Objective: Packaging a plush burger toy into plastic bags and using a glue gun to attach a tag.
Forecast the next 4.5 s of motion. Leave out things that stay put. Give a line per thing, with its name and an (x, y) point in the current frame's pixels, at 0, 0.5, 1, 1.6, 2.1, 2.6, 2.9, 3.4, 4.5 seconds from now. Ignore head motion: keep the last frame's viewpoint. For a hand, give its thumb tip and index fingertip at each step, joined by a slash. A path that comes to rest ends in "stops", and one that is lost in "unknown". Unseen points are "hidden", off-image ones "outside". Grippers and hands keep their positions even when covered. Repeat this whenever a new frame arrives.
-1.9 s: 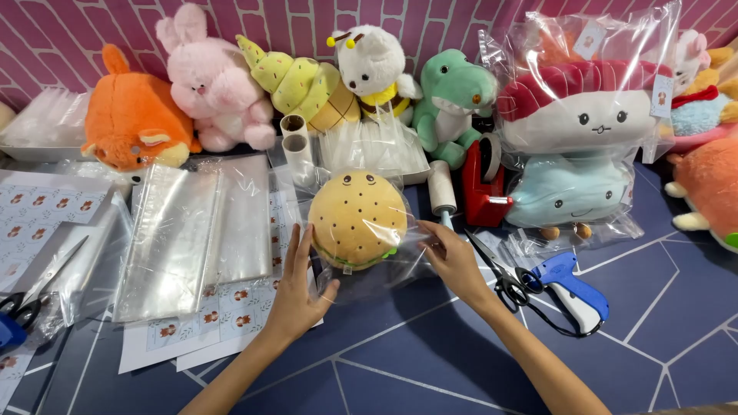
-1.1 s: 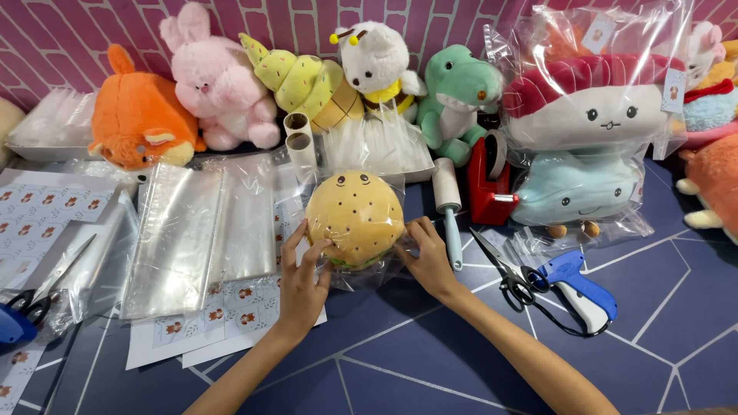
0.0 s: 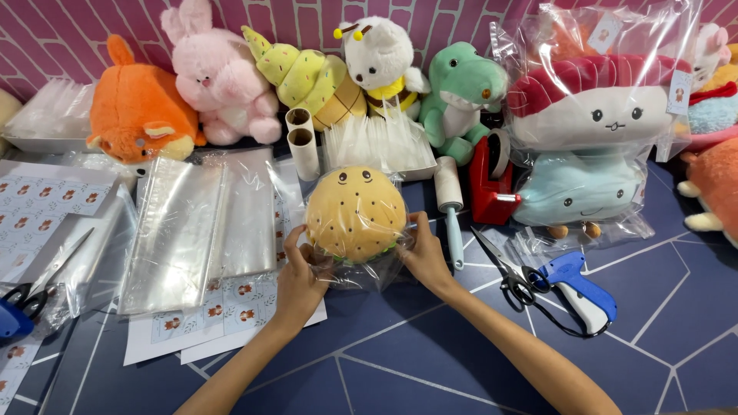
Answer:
plush burger toy: (356, 214) (350, 213) (350, 208) (350, 210) (367, 219) (374, 220) (378, 219) (375, 216) (372, 215)
clear plastic bag: (357, 233) (355, 233) (357, 233) (372, 239) (407, 244) (422, 225) (423, 224) (418, 220) (408, 212)
left hand: (338, 258)/(306, 227) (330, 262)/(340, 241) (337, 252)/(318, 211) (336, 286)/(313, 233) (309, 218)/(319, 190) (360, 235)/(347, 201) (409, 248)/(404, 182) (408, 245)/(401, 188) (321, 183)/(322, 161)
right hand: (391, 243)/(402, 220) (381, 240)/(400, 226) (379, 237)/(396, 209) (433, 250)/(430, 227) (506, 246)/(489, 226) (554, 242)/(521, 240) (483, 259)/(478, 267) (522, 258)/(510, 240) (467, 150)/(464, 158)

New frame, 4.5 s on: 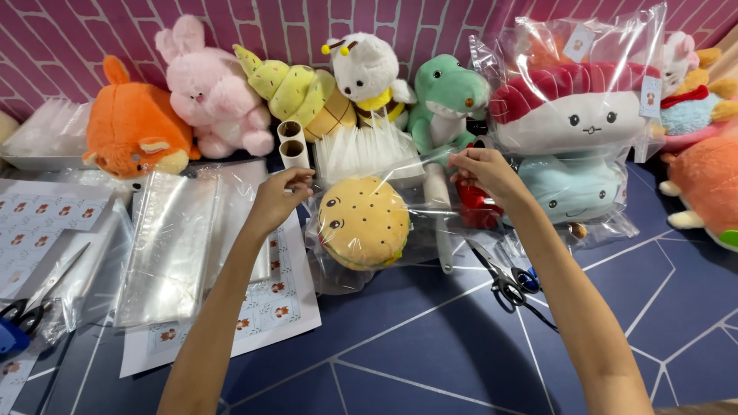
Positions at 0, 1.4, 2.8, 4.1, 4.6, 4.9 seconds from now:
left hand: (313, 193)/(314, 172) (306, 297)/(282, 233) (303, 217)/(309, 233) (292, 208)/(291, 207) (300, 207)/(276, 189) (324, 219)/(307, 181)
right hand: (452, 158)/(450, 166) (491, 236)/(496, 185) (491, 200)/(504, 163) (496, 207)/(482, 199) (451, 235)/(432, 210) (416, 237)/(408, 198)

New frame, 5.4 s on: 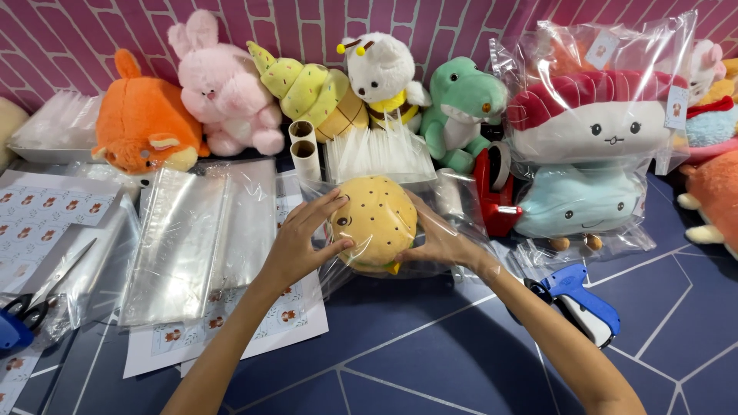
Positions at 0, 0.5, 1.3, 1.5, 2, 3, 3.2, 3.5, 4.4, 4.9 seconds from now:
plush burger toy: (371, 225) (375, 226) (363, 225) (361, 226) (349, 227) (341, 231) (344, 232) stops
clear plastic bag: (399, 227) (394, 230) (395, 230) (394, 231) (384, 230) (377, 233) (380, 235) (387, 233) stops
left hand: (353, 245)/(348, 200) (347, 256)/(347, 200) (341, 251)/(338, 196) (344, 254)/(341, 196) (341, 257)/(339, 199) (310, 207)/(274, 191) (317, 211)/(276, 183) (313, 208)/(275, 176) (283, 196)/(291, 203) (283, 203)/(290, 217)
right hand: (388, 264)/(390, 189) (410, 219)/(395, 185) (394, 231)/(394, 202) (383, 233)/(391, 206) (369, 235)/(374, 214) (370, 245)/(374, 228) (376, 248)/(379, 226) (432, 219)/(415, 200) (481, 214)/(471, 211) (455, 221)/(432, 215)

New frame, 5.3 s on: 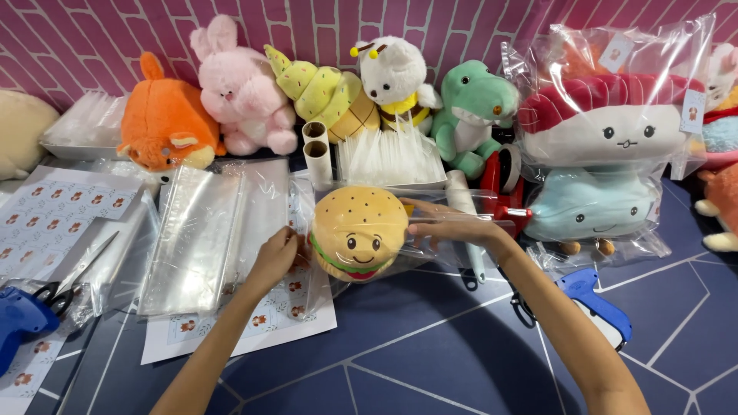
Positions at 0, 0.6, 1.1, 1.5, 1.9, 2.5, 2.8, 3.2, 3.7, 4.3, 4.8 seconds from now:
left hand: (304, 233)/(306, 246) (297, 241)/(304, 233) (298, 247)/(305, 230) (297, 255)/(299, 231) (294, 260)/(292, 229) (296, 245)/(297, 252) (294, 245)/(297, 252) (287, 219)/(286, 201) (305, 229)/(304, 204) (323, 263)/(313, 208) (327, 266)/(317, 202)
right hand: (403, 233)/(398, 201) (392, 235)/(390, 209) (388, 232)/(390, 210) (388, 234)/(387, 208) (390, 229)/(387, 205) (391, 237)/(390, 210) (390, 237)/(390, 213) (392, 233)/(390, 223) (396, 231)/(393, 235) (405, 253)/(394, 259) (397, 246)/(388, 237)

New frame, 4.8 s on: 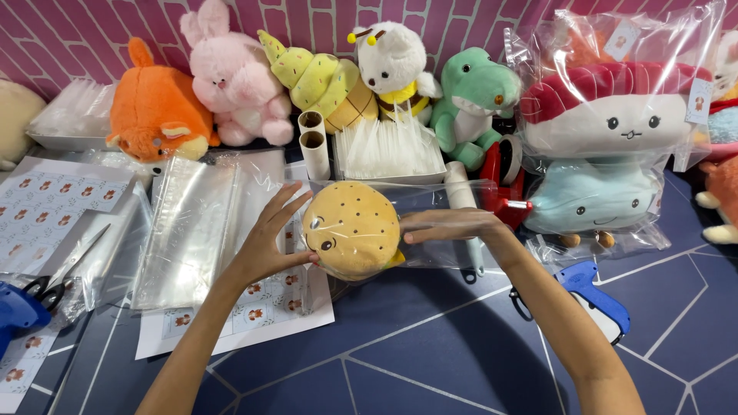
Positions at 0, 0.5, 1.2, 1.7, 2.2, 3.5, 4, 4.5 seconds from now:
plush burger toy: (352, 228) (352, 228) (354, 234) (357, 238) (380, 237) stops
clear plastic bag: (393, 226) (388, 226) (364, 222) (367, 220) (385, 219) stops
left hand: (324, 259)/(313, 194) (288, 208)/(298, 178) (285, 271)/(292, 250) (325, 208)/(331, 214) (348, 215)/(352, 220) (362, 276)/(333, 257) (364, 276)/(339, 237) (345, 258)/(332, 243)
right hand: (396, 239)/(386, 230) (422, 213)/(411, 223) (507, 177)/(515, 168) (405, 225)/(396, 217) (426, 212)/(414, 215) (432, 245)/(429, 255) (430, 245)/(427, 239) (420, 262)/(428, 263)

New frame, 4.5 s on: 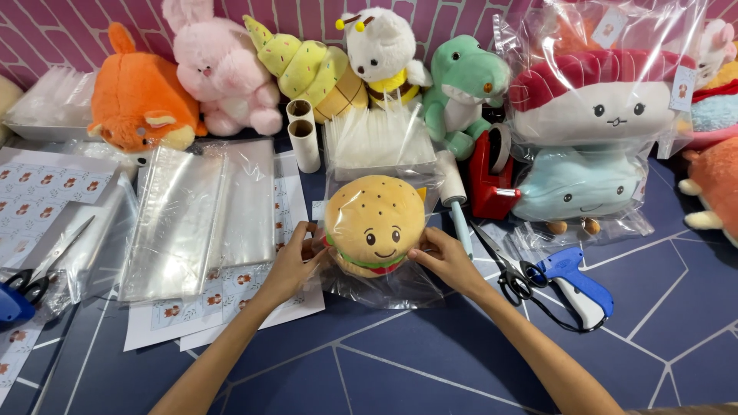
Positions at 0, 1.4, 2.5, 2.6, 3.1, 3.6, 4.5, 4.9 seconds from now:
plush burger toy: (374, 225) (376, 232) (364, 231) (363, 231) (368, 235) (384, 226) (359, 228) (362, 213)
clear plastic bag: (379, 209) (377, 214) (374, 210) (375, 210) (374, 210) (385, 207) (363, 191) (360, 185)
left hand: (334, 248)/(322, 234) (340, 241)/(340, 233) (341, 205)/(343, 206) (342, 205)/(343, 205) (301, 186)/(323, 193) (286, 180)/(293, 182) (288, 157)/(301, 159) (277, 154)/(291, 151)
right hand: (410, 251)/(418, 252) (421, 234)/(418, 233) (403, 195)/(396, 197) (401, 195)/(394, 198) (418, 179)/(401, 192) (427, 170)/(429, 185) (420, 171)/(419, 176) (432, 161)/(425, 166)

